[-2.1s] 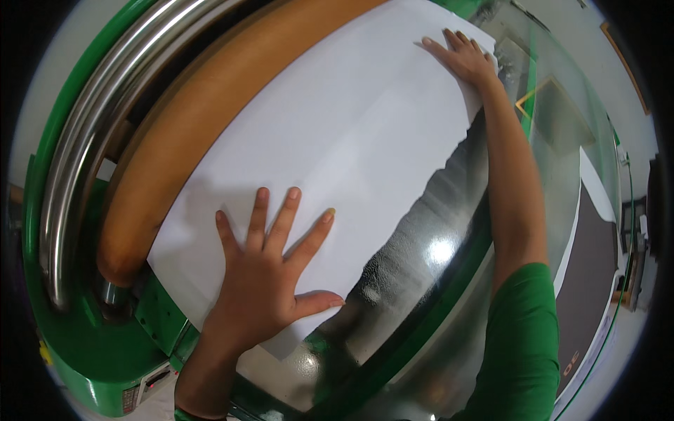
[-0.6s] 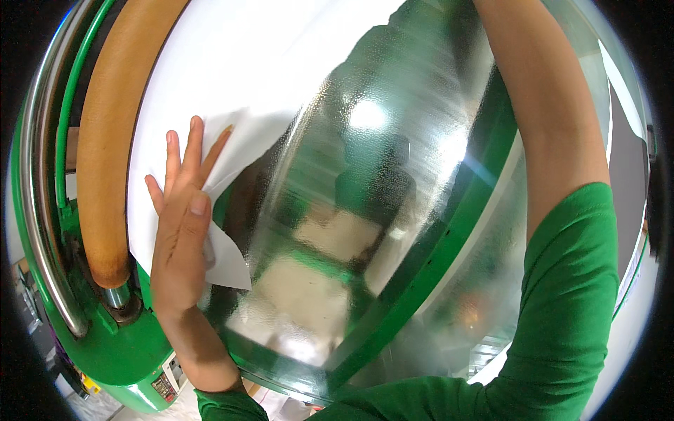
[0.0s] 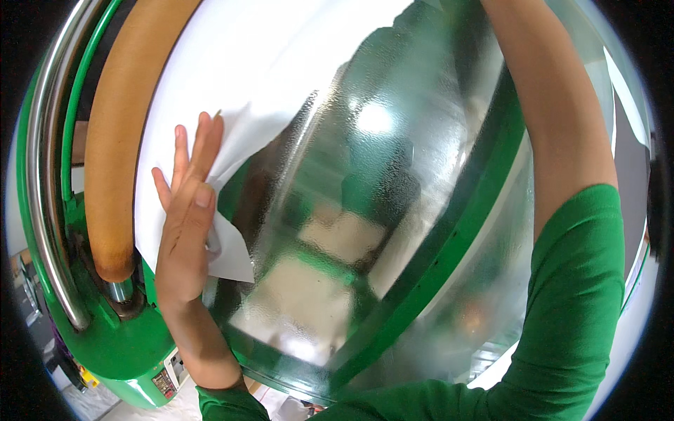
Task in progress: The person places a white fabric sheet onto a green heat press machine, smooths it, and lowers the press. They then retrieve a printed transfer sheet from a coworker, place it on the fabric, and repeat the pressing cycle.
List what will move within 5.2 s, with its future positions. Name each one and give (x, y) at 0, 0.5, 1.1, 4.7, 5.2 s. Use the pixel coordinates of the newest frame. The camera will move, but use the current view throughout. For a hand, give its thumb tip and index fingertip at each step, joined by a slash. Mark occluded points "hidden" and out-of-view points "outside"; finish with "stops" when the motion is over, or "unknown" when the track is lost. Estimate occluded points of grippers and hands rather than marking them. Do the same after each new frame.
white fabric sheet: (253, 68) (244, 67) (276, 61) hidden hidden
left hand: (215, 188)/(210, 122) (217, 177)/(211, 115) (271, 211)/(259, 143) unknown

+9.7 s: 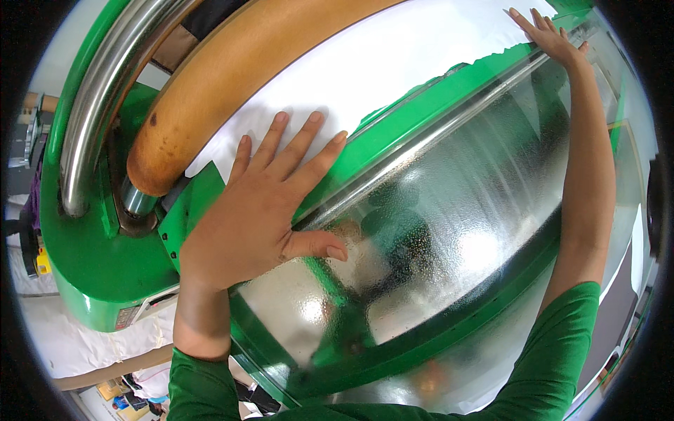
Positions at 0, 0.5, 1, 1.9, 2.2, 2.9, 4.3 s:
white fabric sheet: (358, 68) (370, 63) (387, 58) (422, 45) (416, 43) (411, 47) outside
left hand: (341, 274)/(336, 139) (347, 273)/(328, 139) (348, 261)/(320, 143) (435, 179)/(374, 99) (445, 187)/(380, 101) (441, 179)/(381, 104) (433, 168)/(383, 105)
right hand: (513, 29)/(531, 11) (507, 22)/(529, 20) (502, 29)/(534, 18) (504, 39)/(538, 30) (506, 39)/(540, 31) (505, 38)/(539, 34) (493, 297)/(551, 250)

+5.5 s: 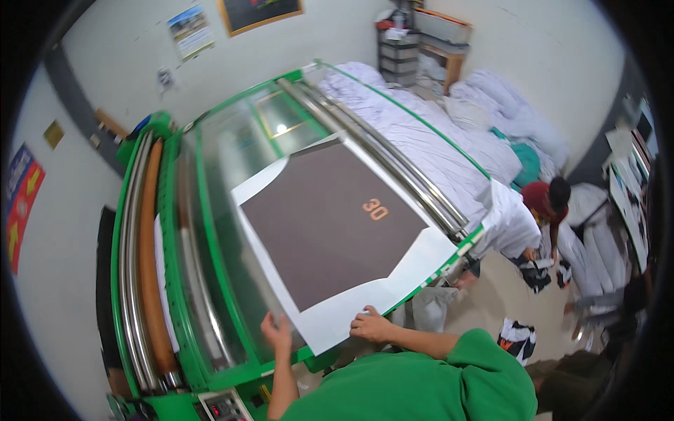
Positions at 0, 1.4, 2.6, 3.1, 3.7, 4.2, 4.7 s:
brown transfer sheet printed with 30: (332, 226) (367, 166) (440, 223) (395, 228) (382, 226) (354, 212) (341, 208)
left hand: (281, 316)/(267, 312) (272, 268)/(251, 247) (320, 235)/(322, 210) (330, 248)/(335, 234) (326, 257)/(327, 237) (330, 259)/(325, 231) (327, 256)/(316, 230)
right hand: (361, 335)/(351, 331) (369, 84)/(370, 80) (453, 317)/(454, 309) (444, 373)/(459, 381) (446, 392)/(455, 396) (432, 395)/(446, 401) (428, 395)/(443, 401)

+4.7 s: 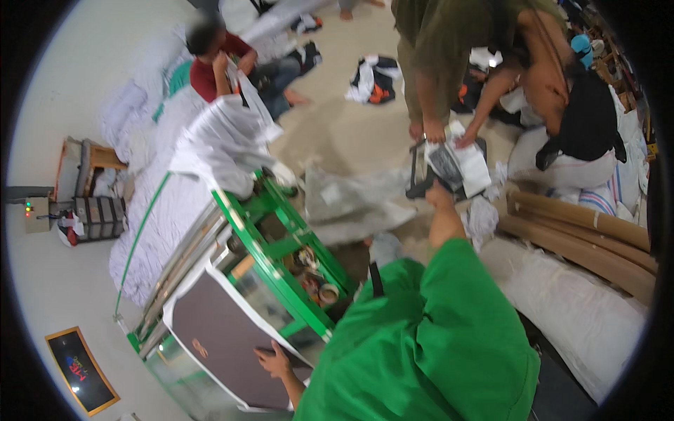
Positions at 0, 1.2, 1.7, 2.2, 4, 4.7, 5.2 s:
left hand: (274, 345)/(254, 353) (292, 356)/(275, 364) (292, 349)/(277, 358) (298, 353)/(284, 362) unknown
right hand: (429, 199)/(438, 176) (402, 233)/(409, 224) (409, 226)/(413, 212) (424, 201)/(424, 183) (453, 191)/(452, 169) (459, 159)/(470, 151) (463, 181)/(471, 175)

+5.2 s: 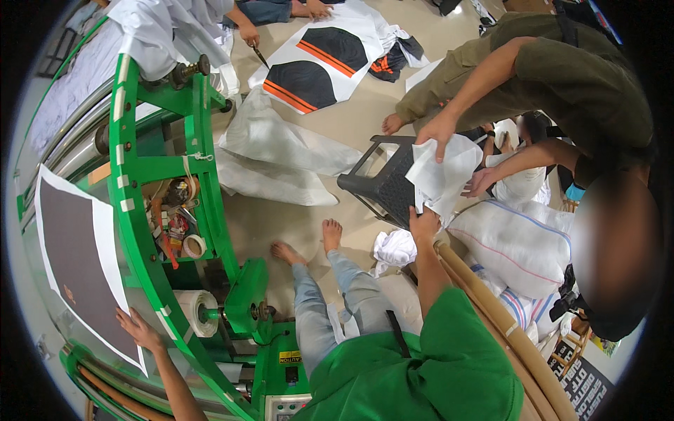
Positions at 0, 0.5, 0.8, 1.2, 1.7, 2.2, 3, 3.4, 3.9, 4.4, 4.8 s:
clipped white papers: (432, 205) (435, 196) (441, 202) (481, 205) (459, 217) (437, 192) (417, 203) stops
black pen: hidden (364, 231) (364, 231) (364, 231) (364, 231) (364, 231) (364, 231) (364, 231) (359, 241) (354, 250) (349, 258)
right hand: (411, 208)/(423, 208) (441, 210)/(447, 212) (458, 209)/(469, 207) (477, 215)/(485, 212) (472, 200)/(476, 202) (461, 198)/(461, 198) (421, 232)/(438, 235) (412, 248)/(425, 245) (412, 249)/(424, 243) (412, 247)/(419, 242) (356, 253)/(358, 242)

